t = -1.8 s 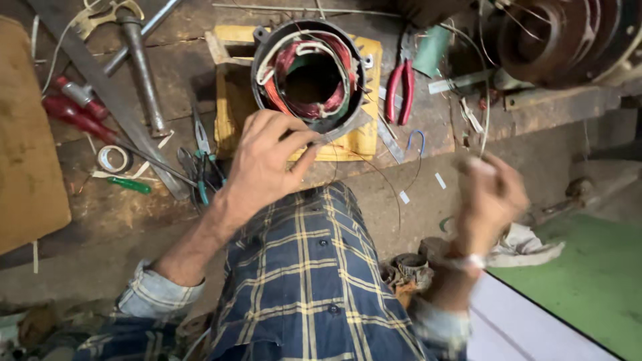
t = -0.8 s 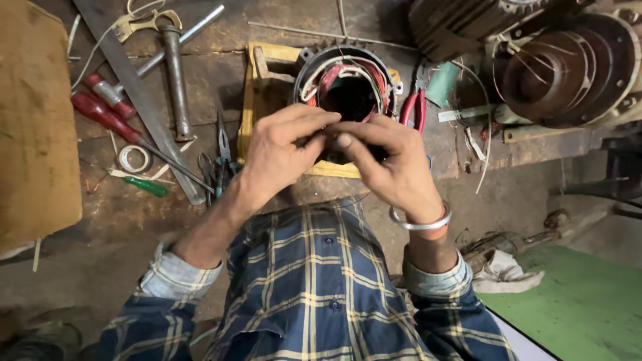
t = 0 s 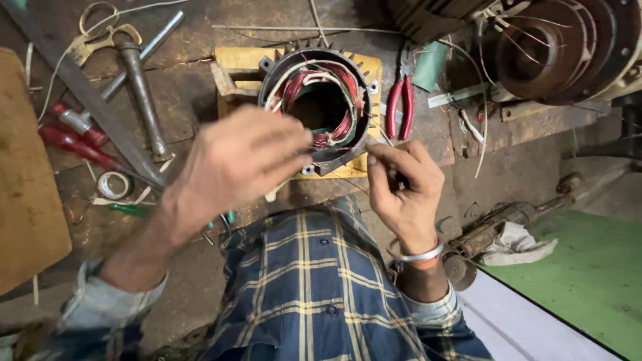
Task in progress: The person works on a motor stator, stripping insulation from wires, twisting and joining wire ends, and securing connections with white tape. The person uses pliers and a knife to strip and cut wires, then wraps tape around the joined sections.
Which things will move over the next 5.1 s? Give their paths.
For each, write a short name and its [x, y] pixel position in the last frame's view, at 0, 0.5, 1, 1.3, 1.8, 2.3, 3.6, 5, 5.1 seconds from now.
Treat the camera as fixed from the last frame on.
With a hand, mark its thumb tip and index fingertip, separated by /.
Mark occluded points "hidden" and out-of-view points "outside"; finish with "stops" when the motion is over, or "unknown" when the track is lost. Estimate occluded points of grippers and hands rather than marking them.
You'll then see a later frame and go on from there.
left hand: [294, 156]/[300, 139] [282, 141]/[298, 127] [278, 142]/[296, 123] [279, 151]/[295, 123] [296, 58]/[292, 32] [271, 224]/[268, 208] [302, 154]/[305, 119] [311, 161]/[327, 143] [321, 164]/[335, 143]
right hand: [373, 158]/[372, 148] [355, 178]/[352, 157] [356, 178]/[358, 166] [362, 167]/[361, 159] [369, 179]/[380, 160] [306, 193]/[294, 170] [347, 192]/[354, 168] [383, 146]/[381, 131] [369, 173]/[378, 143]

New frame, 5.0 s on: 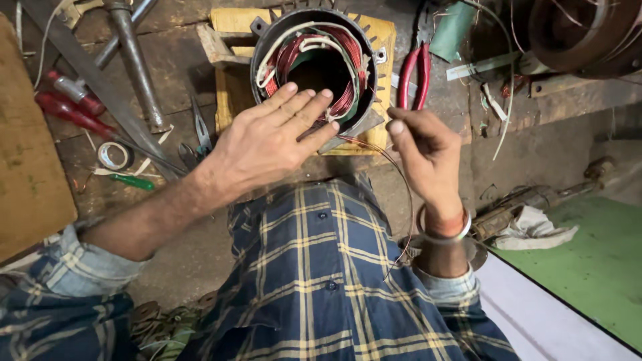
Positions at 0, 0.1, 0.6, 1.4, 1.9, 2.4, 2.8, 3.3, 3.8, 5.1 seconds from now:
loose length of red copper wire: [399, 170] [397, 168] [384, 156] [363, 135] [360, 142] [334, 143] [333, 143] [336, 141] [433, 162] [410, 82]
left hand: [311, 139]/[329, 119] [321, 142]/[337, 120] [320, 144]/[344, 117] [315, 142]/[343, 114] [321, 139]/[335, 117] [314, 149]/[328, 118] [302, 139]/[326, 118] [304, 132]/[321, 112] [376, 157]/[401, 134] [353, 147]/[368, 124]
right hand: [391, 124]/[390, 109] [373, 154]/[384, 122] [353, 160]/[352, 140] [363, 141]/[364, 131] [363, 170]/[360, 147] [328, 144]/[324, 145] [324, 142]/[320, 142] [327, 134]/[326, 139] [408, 154]/[414, 156] [376, 94]/[374, 74]

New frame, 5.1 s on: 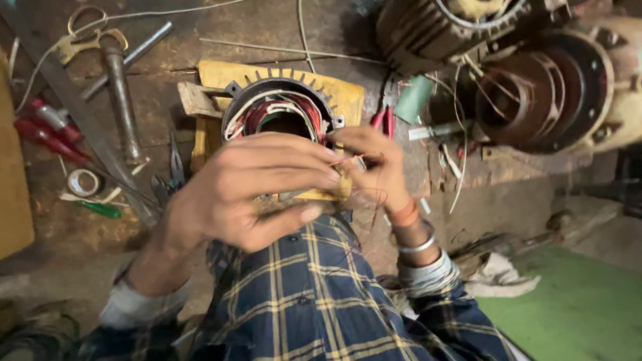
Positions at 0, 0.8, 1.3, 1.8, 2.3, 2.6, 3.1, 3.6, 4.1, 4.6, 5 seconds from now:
loose length of red copper wire: [351, 160] [401, 83] [355, 73] [460, 101] [488, 99] [463, 155] stops
stator copper lead wire: hidden [355, 250] [355, 250] [355, 250] [355, 250] [355, 250] [344, 234] [334, 221] [314, 258] [60, 237] [75, 201]
left hand: [309, 204]/[323, 185] [249, 156]/[251, 141] [258, 160]/[266, 142] [295, 137]/[295, 127] [299, 175]/[303, 167] [296, 177]/[295, 169] [265, 161]/[278, 139] [266, 181]/[274, 174] [302, 243]/[316, 237] [154, 215]/[145, 214] [172, 178]/[164, 169]
right hand: [344, 150]/[344, 133] [354, 121]/[353, 124] [410, 90]/[405, 95] [508, 52]/[506, 42] [465, 75]/[465, 68] [371, 141]/[371, 134] [366, 161]/[364, 155] [359, 216]/[366, 197] [284, 288]/[294, 266] [355, 257]/[365, 247] [250, 175]/[245, 155]

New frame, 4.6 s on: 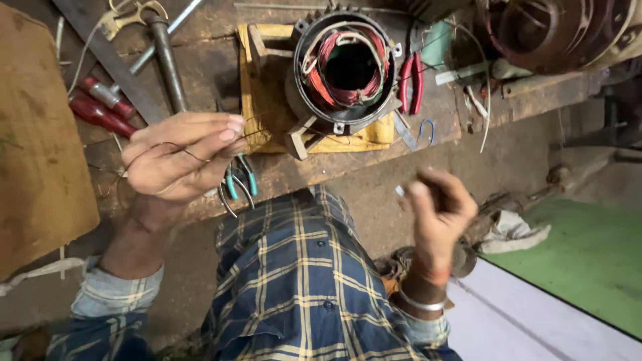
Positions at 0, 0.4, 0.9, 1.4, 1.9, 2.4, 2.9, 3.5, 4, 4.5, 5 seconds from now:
motor stator with red windings: [344, 72] [344, 72] [344, 72] [344, 72] [344, 72] [344, 72] [344, 72] [344, 72] [344, 72] [333, 63] [314, 74]
yellow plastic bag: [266, 100] [266, 100] [266, 100] [266, 100] [266, 100] [266, 100] [266, 100] [266, 100] [266, 100] [357, 129] [366, 112]
stator copper lead wire: [191, 152] [218, 103] [208, 30] [234, 177] hidden hidden hidden hidden hidden hidden [368, 180]
white insulation sleeve: [92, 35] [92, 35] [92, 35] [92, 35] outside [266, 74] [330, 226] [359, 192] [502, 31] [504, 50] [404, 222]
left hand: [247, 146]/[246, 139] [273, 97]/[268, 86] [288, 36]/[278, 18] [300, 143]/[272, 104] [159, 5]/outside [225, 129]/[228, 125] [276, 252]/[270, 244] [318, 190]/[306, 195] [261, 32]/outside [273, 110]/[278, 111] [212, 79]/[194, 90]
right hand: [414, 183]/[422, 172] [362, 69]/[368, 41] outside outside [462, 132]/[453, 139] [381, 214]/[383, 210] [405, 208]/[404, 209] [385, 199]/[380, 197] [451, 92]/[431, 92] [433, 76]/[421, 88] [366, 191]/[365, 175]

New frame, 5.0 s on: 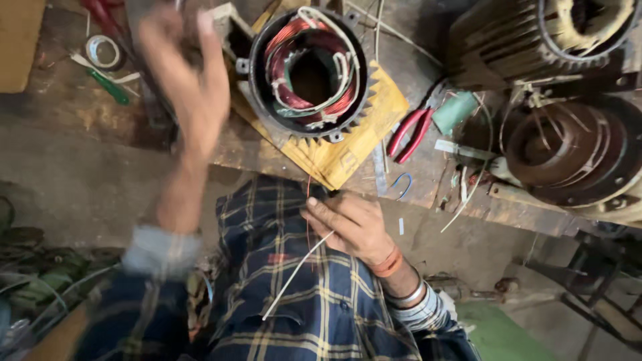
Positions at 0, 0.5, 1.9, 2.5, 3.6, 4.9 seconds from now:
stator copper lead wire: [309, 206] [343, 228] [347, 192] [356, 167] [341, 175] [339, 176]
white insulation sleeve: [296, 271] [426, 237] [394, 260] [407, 223] [388, 222] [396, 208]
left hand: [205, 17]/[182, 17] [333, 231]/[330, 216] [317, 154]/[325, 145] [310, 155]/[322, 151] [316, 158]/[326, 147] [317, 156]/[335, 145]
right hand: [307, 214]/[312, 199] [452, 241]/[428, 221] [387, 209]/[395, 202] [395, 208]/[403, 201] [377, 212]/[381, 203] [370, 203]/[381, 194]

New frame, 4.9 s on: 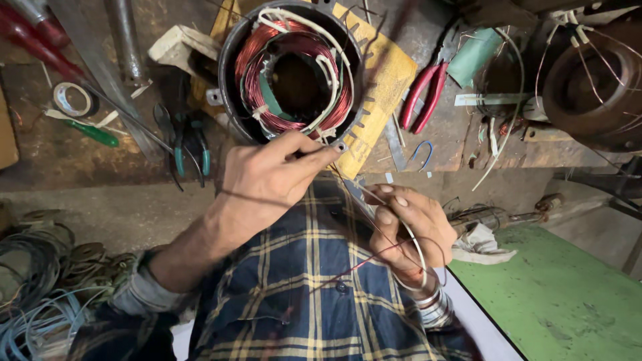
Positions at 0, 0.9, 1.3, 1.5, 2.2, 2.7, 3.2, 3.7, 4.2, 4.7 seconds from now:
stator copper lead wire: [349, 183] [330, 163] [353, 182] [373, 186] [380, 193] [438, 229] [413, 183] [424, 146] [407, 163] [379, 190]
white insulation sleeve: [416, 246] [368, 222] [426, 239] [474, 247] [493, 261] [526, 287] [475, 233] [390, 205] [60, 237] [108, 177]
left hand: [321, 163]/[337, 149] [319, 156]/[334, 145] [326, 153]/[341, 147] [327, 149]/[339, 144] [331, 150]/[342, 143] [328, 230]/[326, 223] [401, 193]/[413, 181] [364, 190]/[367, 177] outside unknown
right hand: [388, 204]/[398, 194] [339, 176]/[346, 165] [387, 199]/[390, 188] [424, 211]/[422, 194] [444, 223]/[438, 202] [496, 240]/[494, 229] [417, 197]/[420, 194] [380, 180]/[376, 176] [211, 155]/[206, 168] [195, 152]/[190, 120]

